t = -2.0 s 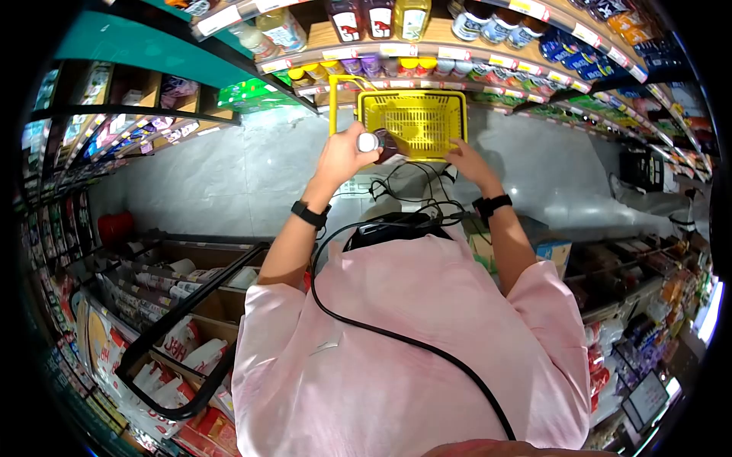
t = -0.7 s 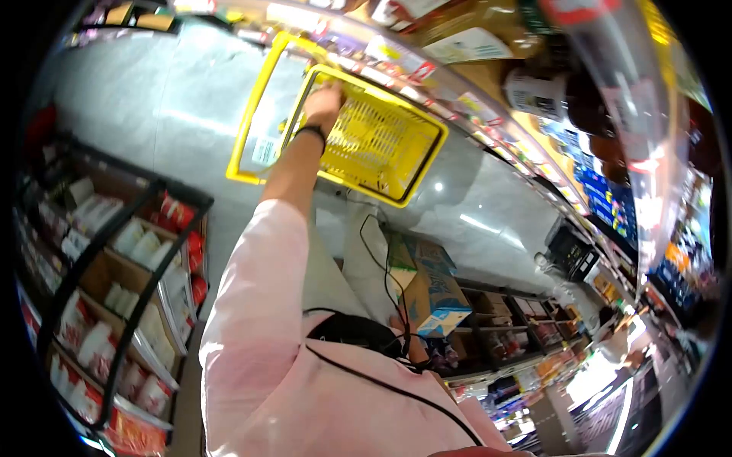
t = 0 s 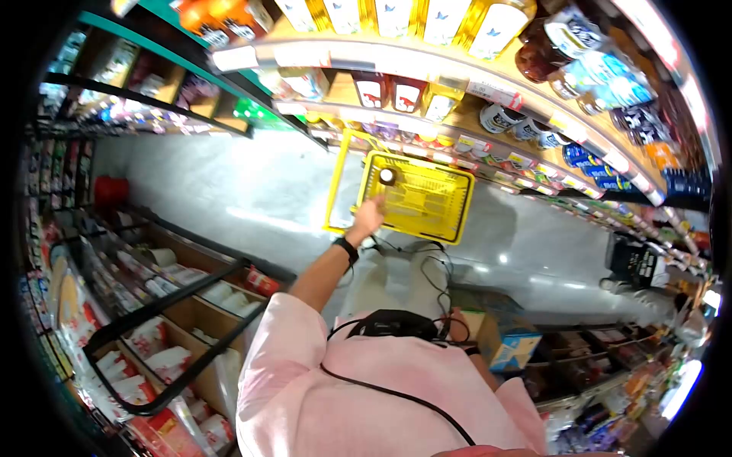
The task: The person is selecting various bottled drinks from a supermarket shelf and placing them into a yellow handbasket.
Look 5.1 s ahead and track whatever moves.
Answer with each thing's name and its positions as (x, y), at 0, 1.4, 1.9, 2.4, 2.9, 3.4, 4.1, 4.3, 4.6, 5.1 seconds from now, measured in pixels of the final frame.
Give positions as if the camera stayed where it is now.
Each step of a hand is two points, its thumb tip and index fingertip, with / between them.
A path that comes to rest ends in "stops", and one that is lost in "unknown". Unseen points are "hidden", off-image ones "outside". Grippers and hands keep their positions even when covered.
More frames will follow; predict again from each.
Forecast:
red tea bottle with horse label: (371, 89) (311, 162) (296, 261) (317, 265) (318, 276) (367, 266) (383, 195) stops
left hand: (382, 207)/(384, 194) (276, 187)/(259, 161) (163, 226)/(225, 220) (196, 223)/(259, 215) (201, 218)/(264, 221) (323, 275)/(321, 254) (380, 196)/(378, 191) (381, 191)/(380, 189) (385, 195)/(378, 187) (416, 85)/(405, 67)
right hand: (441, 311)/(448, 312) (456, 282)/(480, 270) (286, 370)/(289, 312) (304, 352)/(314, 306) (313, 356)/(318, 303) (382, 310)/(392, 260) (442, 340)/(443, 334) (452, 340)/(455, 330) (455, 328)/(460, 320) (435, 286)/(444, 280)

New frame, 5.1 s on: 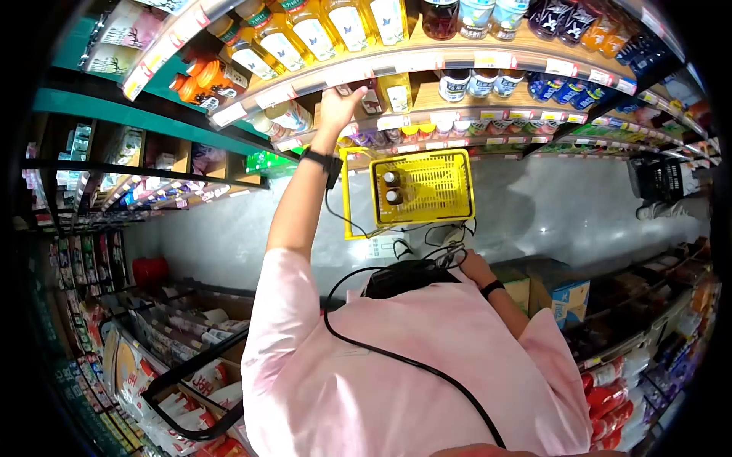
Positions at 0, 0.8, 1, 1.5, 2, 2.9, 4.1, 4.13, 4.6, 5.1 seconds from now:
red tea bottle with horse label: (369, 97) (328, 125) (307, 184) (301, 262) (313, 262) (382, 202) (407, 178) stops
yellow-green tea bottle: (396, 94) (396, 94) (396, 94) (396, 94) (396, 94) (396, 94) (396, 94) (396, 94) (399, 94) (321, 165)
left hand: (363, 86)/(352, 77) (321, 126)/(302, 115) (291, 170)/(273, 153) (213, 208)/(249, 212) (228, 203)/(263, 188) (384, 202)/(373, 191) (393, 153)/(391, 148) (391, 143)/(384, 134) (400, 71)/(379, 60) (296, 159)/(278, 148)
right hand: (459, 257)/(468, 250) (472, 253)/(481, 245) (442, 235)/(450, 202) (317, 299)/(299, 257) (324, 303)/(312, 261) (475, 245)/(484, 236) (471, 263)/(477, 260) (468, 262)/(475, 258) (471, 264)/(472, 267) (480, 215)/(489, 202)

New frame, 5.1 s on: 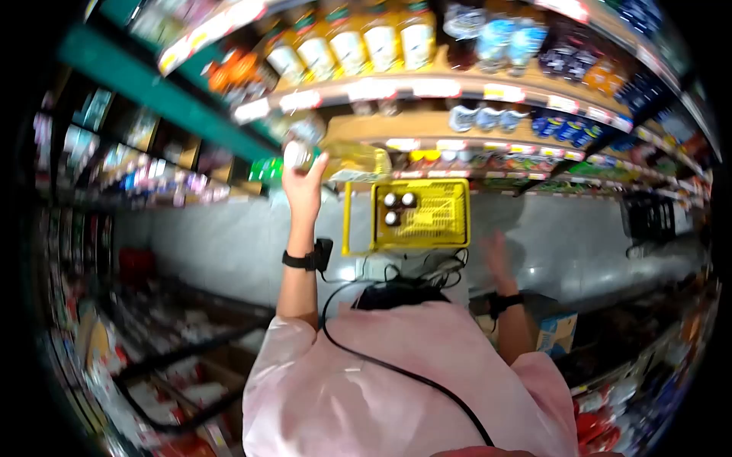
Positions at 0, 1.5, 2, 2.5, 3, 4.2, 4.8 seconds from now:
yellow-green tea bottle: (345, 161) (414, 208) (408, 211) (413, 214) stops
left hand: (325, 149)/(309, 136) (411, 202)/(411, 200) (410, 212)/(412, 203) (412, 218)/(408, 223) (359, 271)/(359, 272) (366, 276)/(365, 282) (365, 293)/(363, 294)
right hand: (481, 236)/(491, 225) (487, 329)/(489, 317) (491, 314)/(496, 308) (468, 312)/(476, 305) (444, 277)/(446, 273) (546, 149)/(540, 142) (529, 46)/(541, 42)

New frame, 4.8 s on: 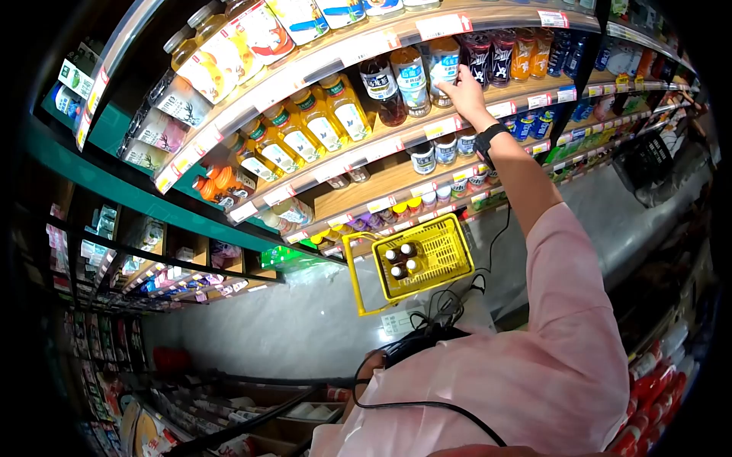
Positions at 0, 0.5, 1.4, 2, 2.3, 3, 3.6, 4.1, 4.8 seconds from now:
jasmine oolong bottle with light blue label: (444, 71) (478, 81) (322, 302) (307, 303) (308, 302) (347, 307) (425, 273) (436, 238) (424, 240)
left hand: (388, 349)/(387, 350) (376, 333)/(379, 337) (263, 266)/(281, 260) (243, 258)/(266, 253) (249, 255)/(273, 250) (347, 303)/(337, 309) (418, 285)/(413, 280) (433, 241)/(430, 243) (420, 243)/(419, 241)
right hand: (435, 80)/(446, 69) (454, 87)/(459, 81) (348, 330)/(334, 289) (345, 347)/(332, 300) (349, 344)/(335, 299) (475, 302)/(476, 292) (485, 321)/(489, 311) (504, 319)/(506, 310) (507, 324)/(508, 316)

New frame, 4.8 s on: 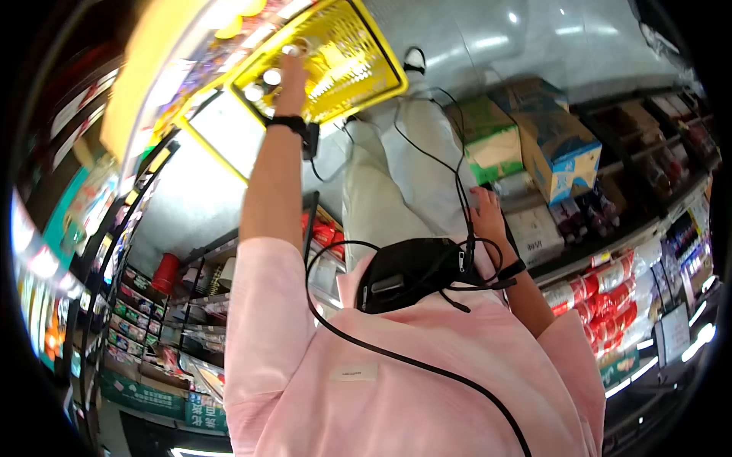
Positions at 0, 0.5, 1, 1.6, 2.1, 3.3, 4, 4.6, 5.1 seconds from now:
jasmine oolong bottle with light blue label: hidden hidden hidden hidden outside outside (290, 189) (317, 73) (318, 74)
left hand: (297, 51)/(295, 46) (267, 212)/(276, 216) (297, 231)/(296, 225) (268, 240)/(273, 236) outside outside/(174, 455) (279, 192)/(272, 187) (326, 67)/(317, 63) (321, 128)/(322, 127)
right hand: (471, 204)/(473, 187) (413, 185)/(421, 170) unknown

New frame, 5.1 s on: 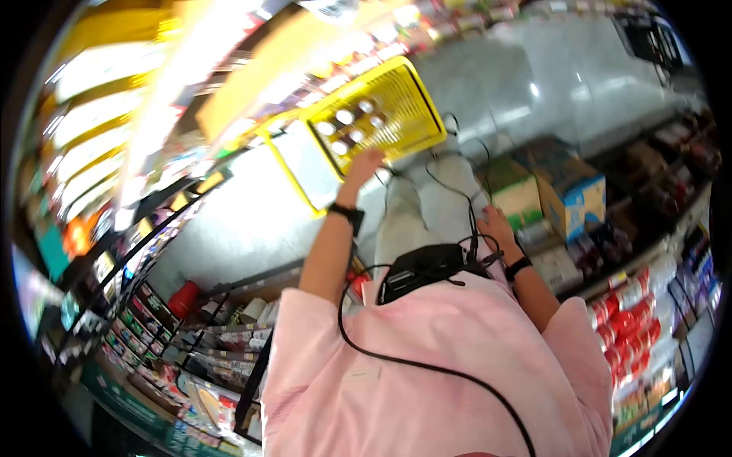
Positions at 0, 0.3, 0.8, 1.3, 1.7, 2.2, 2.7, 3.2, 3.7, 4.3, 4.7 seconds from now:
dark oolong bottle with black and white label: outside outside hidden hidden (202, 373) (229, 352) (241, 353) (310, 301) (358, 218) (389, 99) (385, 92)
left hand: (382, 153)/(381, 155) (325, 228)/(325, 220) (331, 247)/(334, 244) (262, 252)/(268, 250) (171, 444)/(148, 427) (147, 390)/(155, 368) (155, 398)/(165, 376) (245, 317)/(247, 307) (332, 259)/(323, 244) (394, 101)/(384, 92) (392, 90)/(372, 85)
right hand: (479, 219)/(484, 206) (450, 195)/(459, 191) unknown

